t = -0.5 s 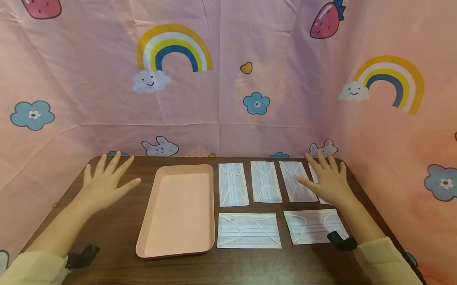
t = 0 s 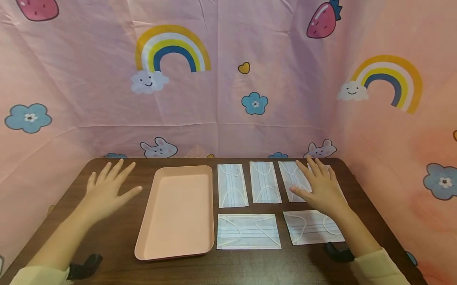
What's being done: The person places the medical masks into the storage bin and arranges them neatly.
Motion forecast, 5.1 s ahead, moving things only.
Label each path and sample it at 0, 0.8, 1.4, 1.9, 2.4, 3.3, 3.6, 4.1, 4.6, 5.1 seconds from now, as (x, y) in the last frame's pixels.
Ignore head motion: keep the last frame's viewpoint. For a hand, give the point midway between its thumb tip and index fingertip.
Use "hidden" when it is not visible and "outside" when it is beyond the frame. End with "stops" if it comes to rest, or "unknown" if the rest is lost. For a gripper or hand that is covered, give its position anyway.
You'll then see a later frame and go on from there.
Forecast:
light blue medical mask: (248, 232) (248, 232) (248, 232) (248, 232) (248, 232) (247, 232) (248, 234) (249, 235) (250, 232) (249, 219)
left hand: (130, 174) (136, 185) (141, 192) (146, 197) stops
right hand: (286, 174) (262, 199) (251, 212) (247, 217) (246, 218) (244, 220) (244, 222) (247, 223) (249, 219) (253, 209)

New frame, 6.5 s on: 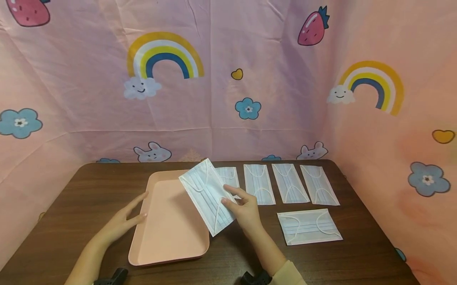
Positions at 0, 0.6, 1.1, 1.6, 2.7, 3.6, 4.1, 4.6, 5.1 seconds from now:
light blue medical mask: (210, 196) (192, 199) (185, 200) (176, 204) (168, 213) stops
right hand: (215, 193) (197, 196) (188, 196) (175, 199) (168, 211) (170, 221) (170, 217) (179, 204) (201, 193)

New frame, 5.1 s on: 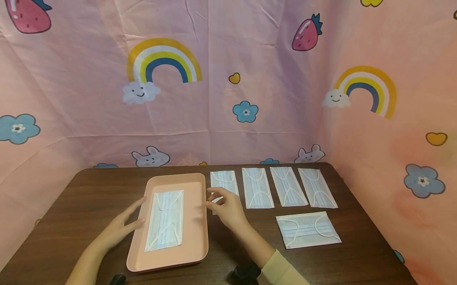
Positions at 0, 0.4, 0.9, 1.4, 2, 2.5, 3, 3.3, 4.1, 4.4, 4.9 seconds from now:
right hand: (199, 196) (211, 189) (222, 182) (226, 180) (226, 184) (225, 187) (225, 187) (227, 184) (226, 182) (226, 181) (223, 179)

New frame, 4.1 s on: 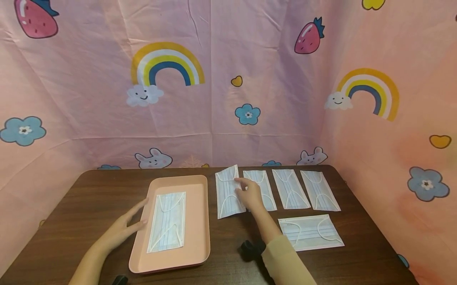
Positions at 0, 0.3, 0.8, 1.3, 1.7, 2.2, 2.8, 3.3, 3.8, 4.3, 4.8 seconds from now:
light blue medical mask: (230, 192) (231, 192) (228, 189) (222, 189) (212, 190) (196, 198) (178, 207) (169, 212) (166, 216) (166, 219) (167, 220)
right hand: (228, 184) (228, 183) (226, 181) (218, 181) (210, 183) (194, 189) (175, 198) (166, 202) (163, 205) (166, 210) (169, 214)

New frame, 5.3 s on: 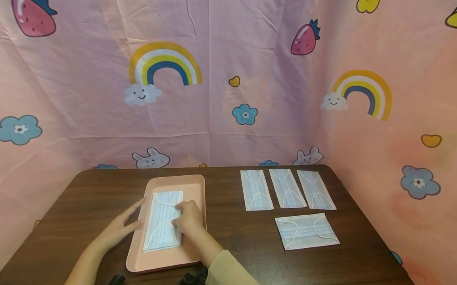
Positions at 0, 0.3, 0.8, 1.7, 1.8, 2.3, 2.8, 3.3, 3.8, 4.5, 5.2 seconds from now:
right hand: (167, 215) (166, 213) (164, 212) (183, 209) (187, 209) (210, 213) (243, 215) (271, 215) (285, 214) (289, 216) (289, 221)

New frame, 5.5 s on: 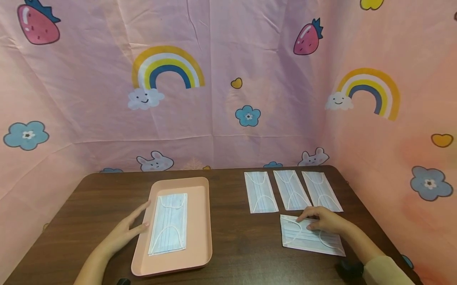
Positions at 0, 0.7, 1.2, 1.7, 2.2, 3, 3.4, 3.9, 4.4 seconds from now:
light blue medical mask: (311, 235) (303, 235) (293, 227) (285, 222) (273, 214) (246, 209) (226, 209) (204, 210) (188, 211)
right hand: (294, 225) (290, 223) (287, 215) (281, 211) (270, 205) (242, 199) (223, 199) (202, 199) (187, 200)

